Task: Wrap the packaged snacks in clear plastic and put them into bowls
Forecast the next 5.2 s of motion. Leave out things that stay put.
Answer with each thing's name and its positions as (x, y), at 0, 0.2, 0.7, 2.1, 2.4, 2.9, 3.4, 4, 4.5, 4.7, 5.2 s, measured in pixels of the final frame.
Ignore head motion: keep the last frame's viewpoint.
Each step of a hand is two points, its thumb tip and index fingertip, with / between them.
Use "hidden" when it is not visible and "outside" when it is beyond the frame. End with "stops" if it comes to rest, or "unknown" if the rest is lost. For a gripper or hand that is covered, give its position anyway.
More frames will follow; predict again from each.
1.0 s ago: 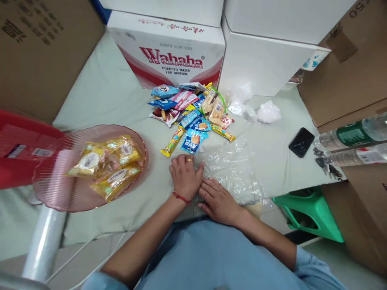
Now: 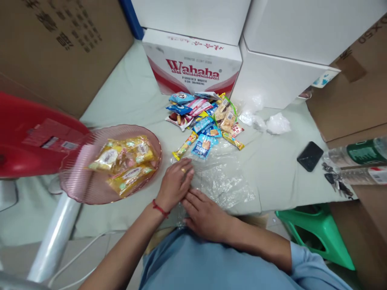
clear plastic wrap sheet: (219, 182) (208, 191) (212, 187) (212, 187) (212, 187) (212, 185) (212, 162) (205, 164) (217, 165) stops
brown and white snack packet: (180, 121) (180, 121) (173, 116) (230, 162) (210, 171) (213, 168) (213, 168) (204, 168) (216, 169) stops
left hand: (194, 171)/(197, 167) (196, 179)/(197, 168) (198, 182)/(199, 167) (192, 182)/(194, 163) (190, 184)/(194, 166) (181, 204)/(190, 196) (182, 168)/(180, 169) (186, 185)/(180, 168) (205, 175)/(216, 167) stops
right hand: (182, 218)/(178, 199) (202, 178)/(197, 172) (181, 124)/(178, 116) (234, 171)/(226, 154) (217, 177)/(207, 161) (242, 201)/(236, 193) (242, 155)/(238, 155) (209, 170)/(202, 166) (214, 143)/(212, 131) (212, 146)/(210, 147) (218, 142)/(215, 134)

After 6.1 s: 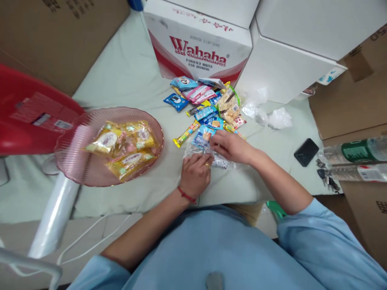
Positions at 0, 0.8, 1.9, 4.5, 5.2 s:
clear plastic wrap sheet: (214, 159) (222, 159) (210, 154) hidden (108, 146)
brown and white snack packet: (216, 161) (216, 159) (210, 154) hidden (108, 146)
clear plastic wrap sheet: (261, 116) (261, 116) (261, 116) (261, 116) (235, 152)
left hand: (208, 167)/(217, 160) (196, 155)/(191, 156) (216, 170)/(221, 164) unknown
right hand: (212, 148)/(212, 150) (213, 173)/(203, 168) (218, 157)/(218, 159) (275, 123)/(273, 122) (245, 152)/(244, 153)

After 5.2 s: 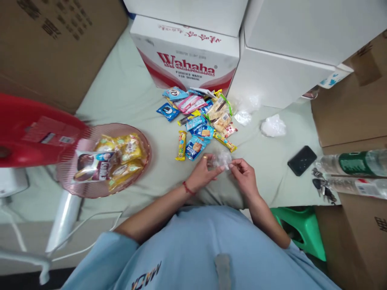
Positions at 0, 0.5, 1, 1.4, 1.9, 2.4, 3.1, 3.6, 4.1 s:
clear plastic wrap sheet: (222, 162) (220, 160) (222, 169) (212, 157) (207, 162) (216, 172) (217, 172) (213, 169) (218, 167)
left hand: (223, 166)/(214, 160) (209, 166)/(210, 166) (206, 166)/(208, 165) (210, 172)/(203, 177) (189, 159)/(186, 170) (202, 164)/(206, 167) (190, 169)/(191, 157) (174, 172)/(177, 164) (200, 178)/(201, 173)
right hand: (229, 164)/(229, 164) (230, 156)/(229, 158) (233, 153)/(233, 156) (217, 161)/(218, 159) (227, 158)/(227, 161) (231, 165)/(230, 168) (245, 156)/(245, 160) (240, 155)/(241, 155) (246, 155)/(245, 152)

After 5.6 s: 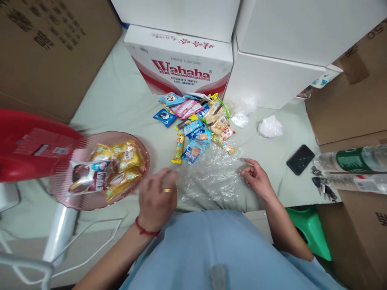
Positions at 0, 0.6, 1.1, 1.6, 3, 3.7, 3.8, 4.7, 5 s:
clear plastic wrap sheet: (212, 176) (219, 182) (219, 182) (219, 182) (219, 182) (218, 165) (218, 164) (220, 167) (220, 169)
light blue snack packet: (171, 99) (171, 99) (171, 99) (166, 90) (214, 170) stops
left hand: (177, 183)/(178, 174) (201, 186)/(208, 172) (203, 186)/(208, 172) (205, 186)/(208, 172) (182, 191)/(196, 178) (185, 162)/(184, 163) (186, 161)/(184, 161) (203, 171)/(208, 162) (203, 173)/(213, 164)
right hand: (241, 172)/(243, 161) (253, 163)/(253, 160) (193, 108)/(190, 108) (178, 94)/(177, 94) (220, 180)/(217, 165) (243, 158)/(238, 156) (242, 156)/(236, 152) (216, 154)/(212, 148) (217, 145)/(215, 144)

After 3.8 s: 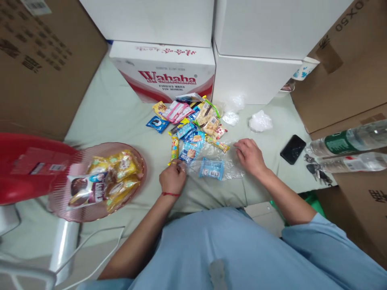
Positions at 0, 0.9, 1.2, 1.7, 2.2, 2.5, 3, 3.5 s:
clear plastic wrap sheet: (212, 162) (215, 165) (215, 167) (209, 166) (207, 168) (216, 167) (217, 170) (201, 166)
light blue snack packet: (212, 168) (210, 169) (212, 168) (209, 166) (207, 166) (212, 167) (214, 168) (204, 165)
left hand: (182, 163)/(181, 164) (200, 172)/(204, 162) (200, 173)/(208, 163) (198, 176)/(203, 177) (191, 169)/(183, 165) (203, 174)/(208, 172) (210, 180)/(216, 174) (203, 193)/(208, 184)
right hand: (235, 152)/(229, 149) (210, 153)/(206, 148) (211, 145)/(209, 144) (207, 175)/(198, 172) (202, 179)/(198, 177) (207, 188)/(200, 180) (230, 174)/(231, 171) (199, 172)/(201, 166)

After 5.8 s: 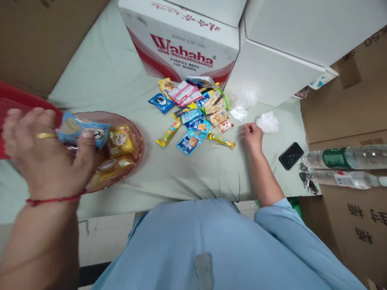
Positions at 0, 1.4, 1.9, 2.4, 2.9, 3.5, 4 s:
clear plastic wrap sheet: (239, 114) (213, 158) (205, 158) (206, 153) (207, 164) (204, 163) (212, 161)
left hand: (98, 136)/(68, 104) (206, 164)/(208, 163) (198, 155)/(198, 157) (192, 154)/(192, 155) (194, 157)/(195, 161) (202, 166)/(199, 161) (205, 165)/(201, 162)
right hand: (245, 126)/(242, 128) (215, 161)/(215, 167) (211, 159)/(212, 158) (220, 160)/(223, 151) (221, 156)/(216, 161) (211, 156)/(212, 160) (217, 157)/(218, 157)

